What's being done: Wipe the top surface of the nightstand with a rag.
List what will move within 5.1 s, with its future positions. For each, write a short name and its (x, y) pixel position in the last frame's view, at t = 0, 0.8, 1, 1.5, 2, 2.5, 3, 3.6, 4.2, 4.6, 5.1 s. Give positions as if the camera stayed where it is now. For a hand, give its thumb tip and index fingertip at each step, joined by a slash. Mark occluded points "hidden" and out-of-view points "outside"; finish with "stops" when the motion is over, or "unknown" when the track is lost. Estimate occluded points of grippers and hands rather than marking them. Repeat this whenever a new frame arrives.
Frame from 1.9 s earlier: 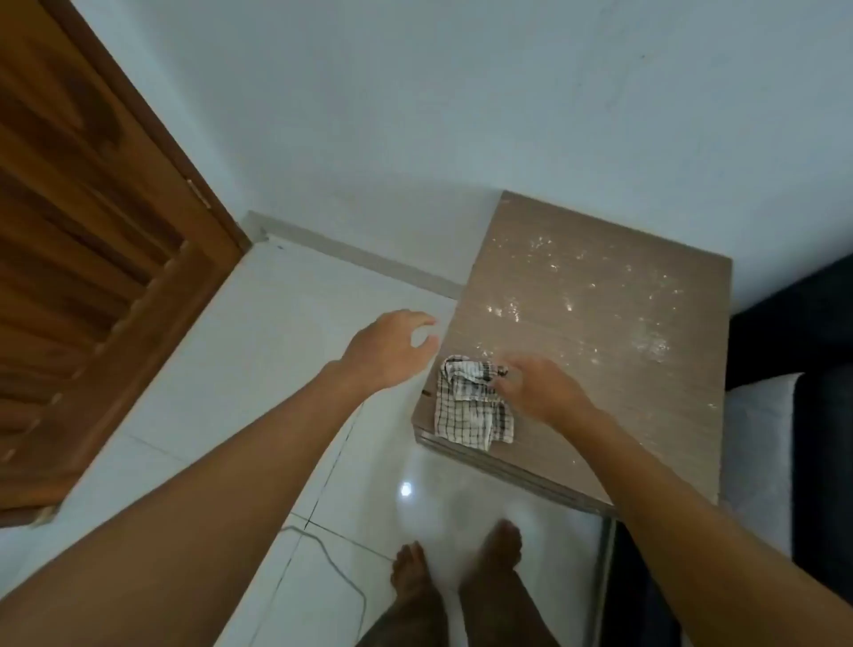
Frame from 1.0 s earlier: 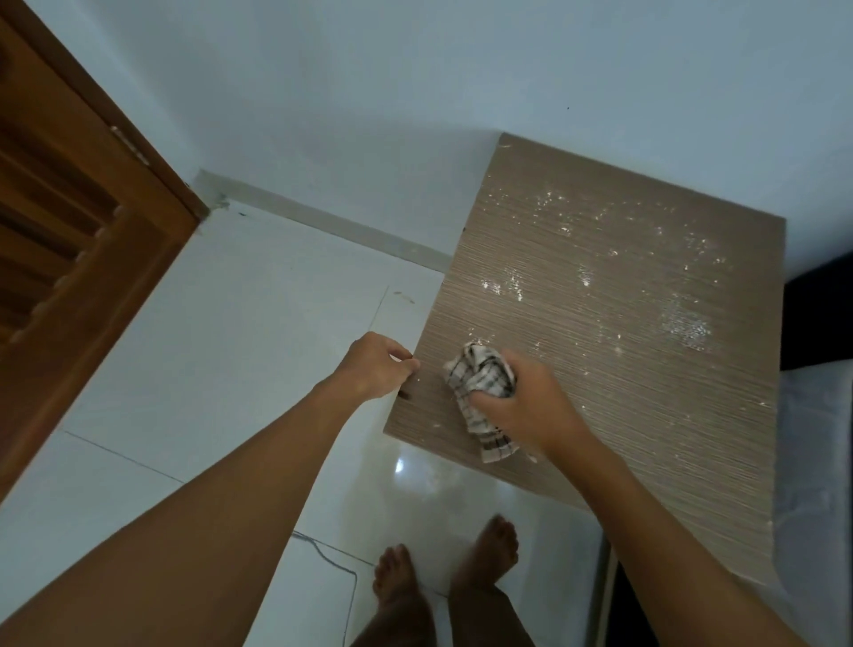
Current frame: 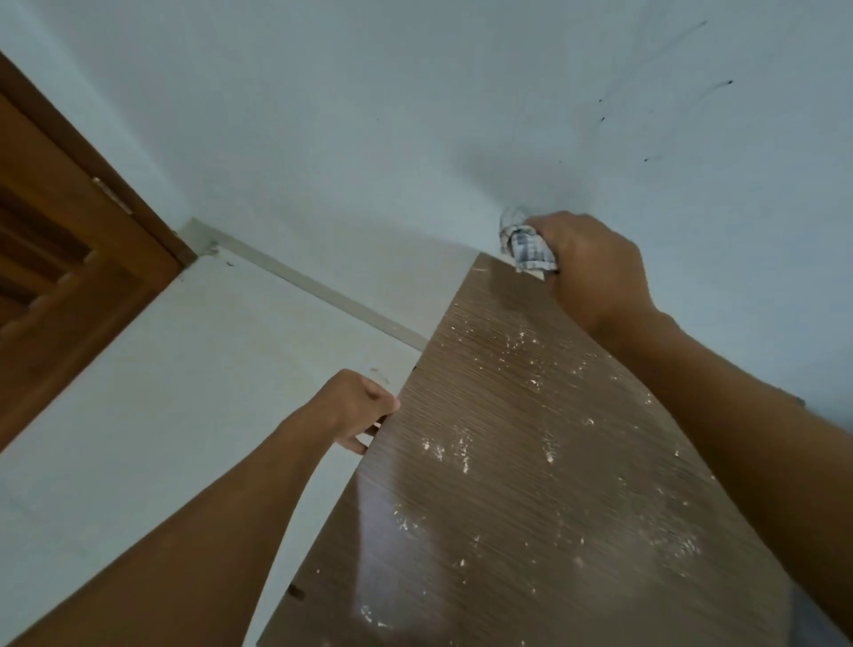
black and white checkered rag: (528, 245) (464, 319) (455, 380) (458, 501) (531, 276) (519, 378) (470, 575) (677, 379) (619, 344) (564, 481) (600, 587)
left hand: (397, 403)/(399, 411) (398, 403)/(399, 410) (398, 403)/(399, 411) (404, 398)/(394, 393) (423, 387)/(410, 362) (424, 387)/(413, 364) (425, 390)/(416, 369) (529, 415)/(514, 353) stops
right hand: (535, 256)/(527, 232) (458, 338)/(457, 291) (458, 408)/(444, 350) (475, 525)/(443, 483) (543, 282)/(534, 262) (515, 399)/(518, 346) (474, 620)/(459, 530) (673, 358)/(658, 353) (607, 362)/(619, 324) (563, 517)/(555, 452) (599, 588)/(580, 568)

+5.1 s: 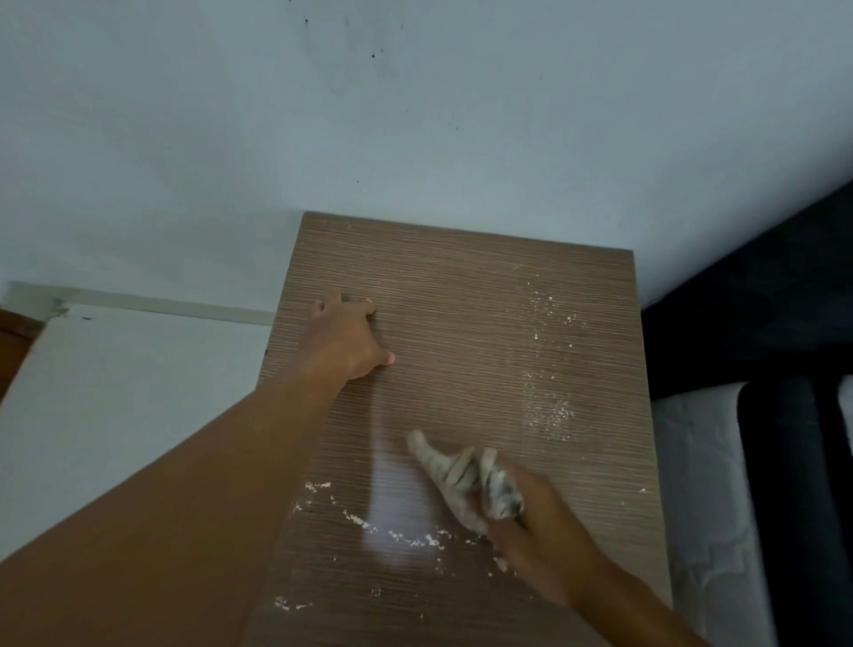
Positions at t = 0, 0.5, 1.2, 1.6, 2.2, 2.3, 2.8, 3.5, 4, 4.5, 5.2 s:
black and white checkered rag: (472, 483) (448, 242) (436, 524) (602, 275) (512, 287) (500, 328) (467, 530) (576, 250) (565, 333) (523, 500) (701, 284)
left hand: (399, 355)/(371, 302) (366, 341)/(371, 297) (390, 347)/(373, 302) (446, 368)/(425, 306) (445, 368)/(428, 305) (445, 368)/(428, 305) (446, 369)/(429, 307) (459, 377)/(426, 307) (460, 377)/(426, 306) (461, 377)/(432, 316) (479, 401)/(442, 339)
right hand: (471, 484)/(447, 475) (462, 255)/(456, 236) (462, 545)/(422, 510) (595, 282)/(591, 278) (513, 315)/(513, 270) (506, 358)/(497, 310) (476, 558)/(450, 503) (591, 261)/(579, 249) (561, 355)/(564, 311) (525, 542)/(508, 483) (701, 288)/(692, 291)

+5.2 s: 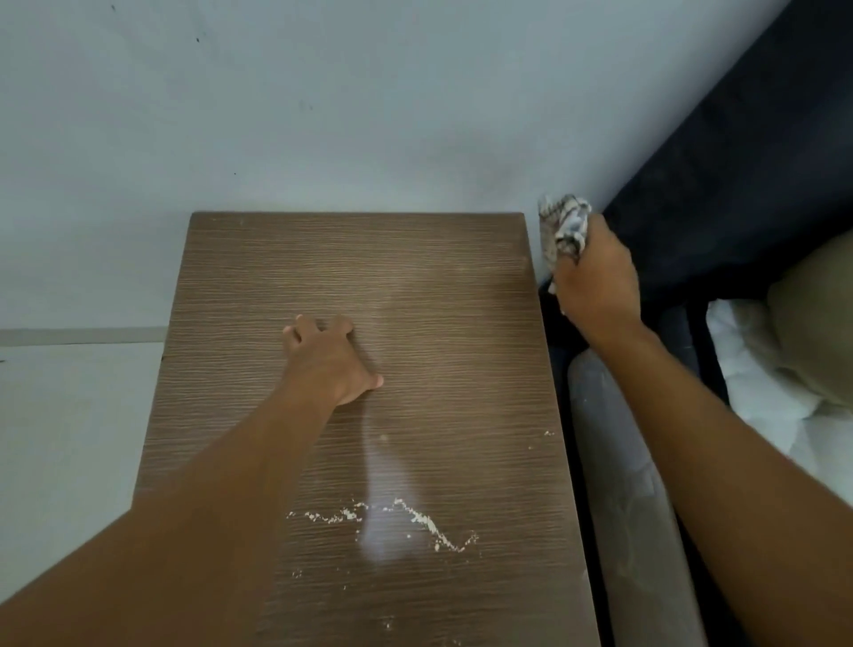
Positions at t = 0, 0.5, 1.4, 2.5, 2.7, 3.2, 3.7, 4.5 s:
black and white checkered rag: (565, 232) (502, 246) (479, 489) (444, 249) (441, 315) (425, 515) (353, 357) (172, 401)
left hand: (386, 374)/(347, 320) (385, 372)/(350, 319) (386, 375)/(348, 318) (382, 375)/(345, 312) (383, 376)/(346, 313) (384, 376)/(348, 317) (224, 407)/(214, 383) (130, 539)/(134, 533)
right hand: (564, 236)/(560, 239) (492, 264)/(501, 232) (477, 533)/(471, 458) (446, 275)/(445, 235) (443, 343)/(436, 298) (423, 552)/(404, 498) (339, 362)/(346, 362) (189, 429)/(155, 376)

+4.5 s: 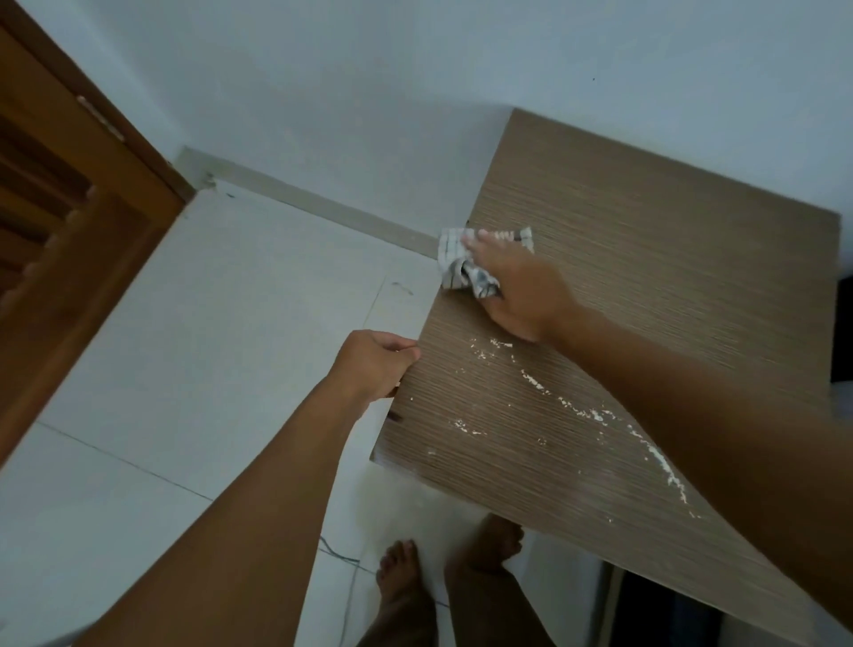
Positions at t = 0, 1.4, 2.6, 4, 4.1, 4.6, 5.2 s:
black and white checkered rag: (476, 260) (518, 452) (649, 434) (672, 481) (759, 490) (797, 467) (588, 507)
left hand: (417, 354)/(422, 351) (400, 397)/(403, 384) (459, 377)/(451, 330) (507, 408)/(517, 332) stops
right hand: (480, 289)/(471, 234) (517, 502)/(487, 448) (641, 440)/(630, 411) (680, 478)/(678, 426) (767, 490)/(758, 452) (775, 479)/(805, 441) (567, 525)/(564, 468)

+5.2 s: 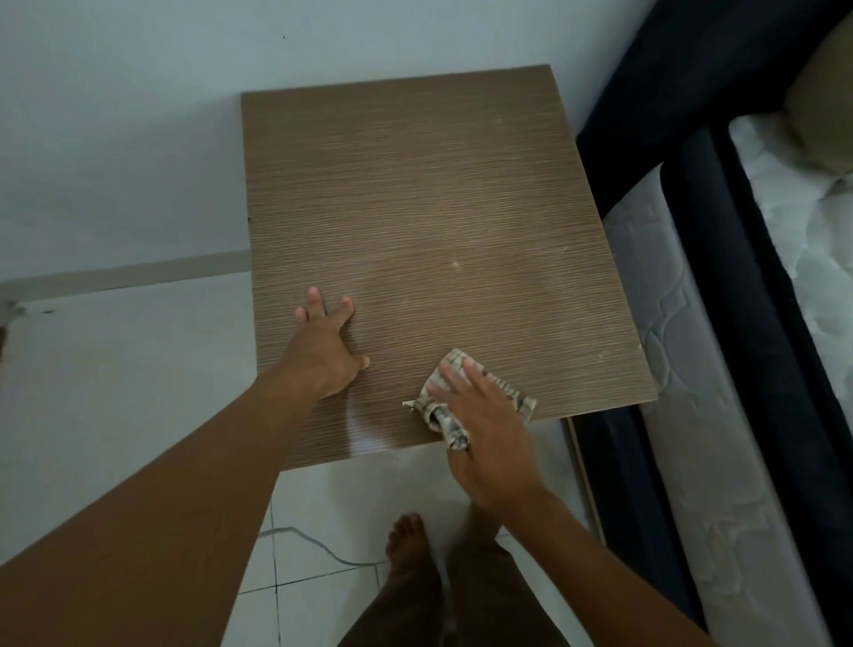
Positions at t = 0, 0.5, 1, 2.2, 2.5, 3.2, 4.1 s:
black and white checkered rag: (461, 399) (470, 458) (404, 397) (597, 343) (505, 388) (310, 554) (338, 315)
left hand: (366, 357)/(343, 292) (367, 357)/(344, 292) (369, 356)/(345, 290) (369, 357)/(345, 292) (369, 358)/(345, 292) (289, 320)/(300, 303) (263, 395)/(271, 390)
right hand: (450, 423)/(432, 381) (477, 436)/(466, 449) (415, 430)/(384, 388) (577, 362)/(588, 322) (485, 415)/(476, 373) (329, 545)/(294, 512) (343, 339)/(330, 291)

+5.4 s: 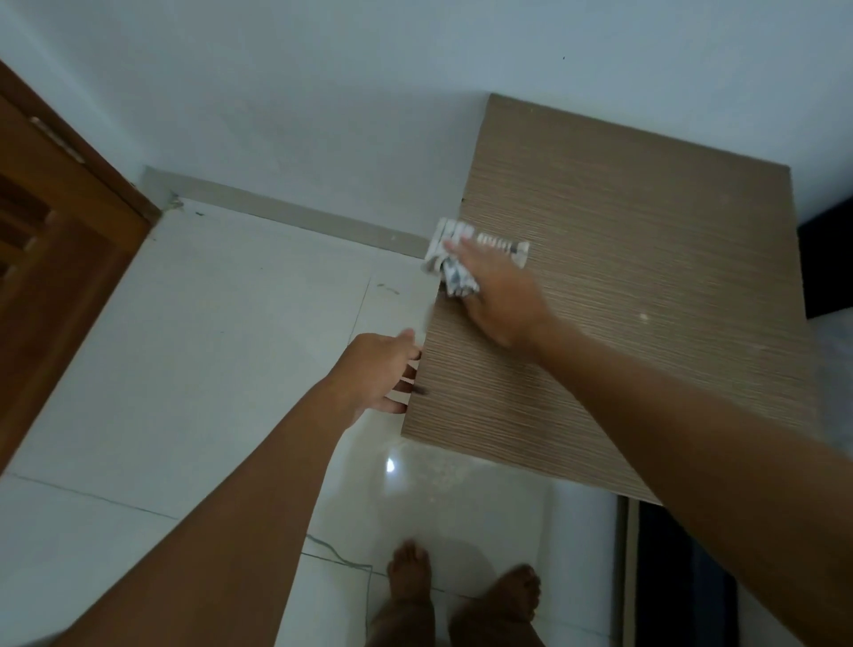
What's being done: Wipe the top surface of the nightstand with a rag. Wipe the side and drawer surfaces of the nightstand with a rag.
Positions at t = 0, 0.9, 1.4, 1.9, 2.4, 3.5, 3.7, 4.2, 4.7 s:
black and white checkered rag: (465, 255) (497, 433) (511, 440) (605, 356) (667, 395) (835, 637) (813, 582) (740, 552) (686, 527)
left hand: (410, 333)/(426, 360) (422, 380)/(421, 380) (433, 371)/(421, 377) (457, 338)/(438, 335) (456, 344)/(423, 337) (410, 426)/(408, 440) (409, 426)/(405, 436) (407, 430)/(406, 444) (405, 433)/(406, 445)
right hand: (462, 283)/(454, 238) (509, 424)/(488, 413) (529, 415)/(509, 417) (635, 317)/(611, 334) (714, 386)/(683, 368) (835, 634)/(809, 635) (800, 585)/(790, 580) (735, 564)/(725, 563) (656, 538)/(678, 514)

